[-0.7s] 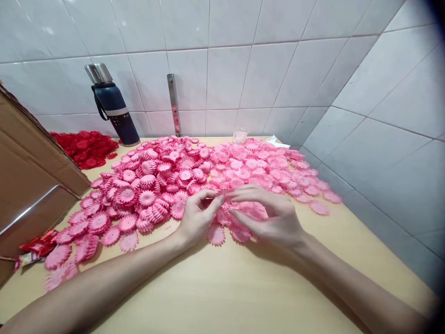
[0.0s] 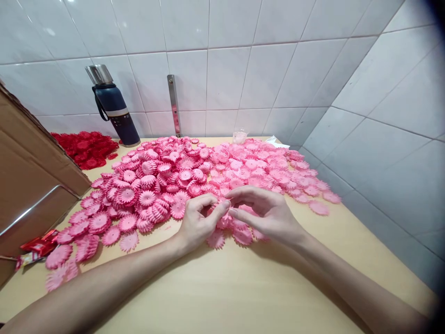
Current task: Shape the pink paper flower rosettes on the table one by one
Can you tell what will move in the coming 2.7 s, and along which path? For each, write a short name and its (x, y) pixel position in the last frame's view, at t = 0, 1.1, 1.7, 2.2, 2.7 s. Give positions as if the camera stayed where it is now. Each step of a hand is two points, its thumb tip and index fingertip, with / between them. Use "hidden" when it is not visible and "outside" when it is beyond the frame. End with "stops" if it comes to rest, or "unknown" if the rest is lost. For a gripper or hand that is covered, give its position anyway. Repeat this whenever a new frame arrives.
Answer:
pink paper rosette stack: (227, 203) (228, 198) (227, 196) (230, 202) (211, 191)
left hand: (229, 204)/(219, 220) (229, 204)/(228, 204) (227, 203)/(229, 195) (232, 208)/(230, 205) (214, 193)/(215, 197)
right hand: (232, 214)/(229, 198) (243, 192)/(241, 190) (232, 204)/(232, 181) (233, 203)/(236, 192) (249, 182)/(249, 182)

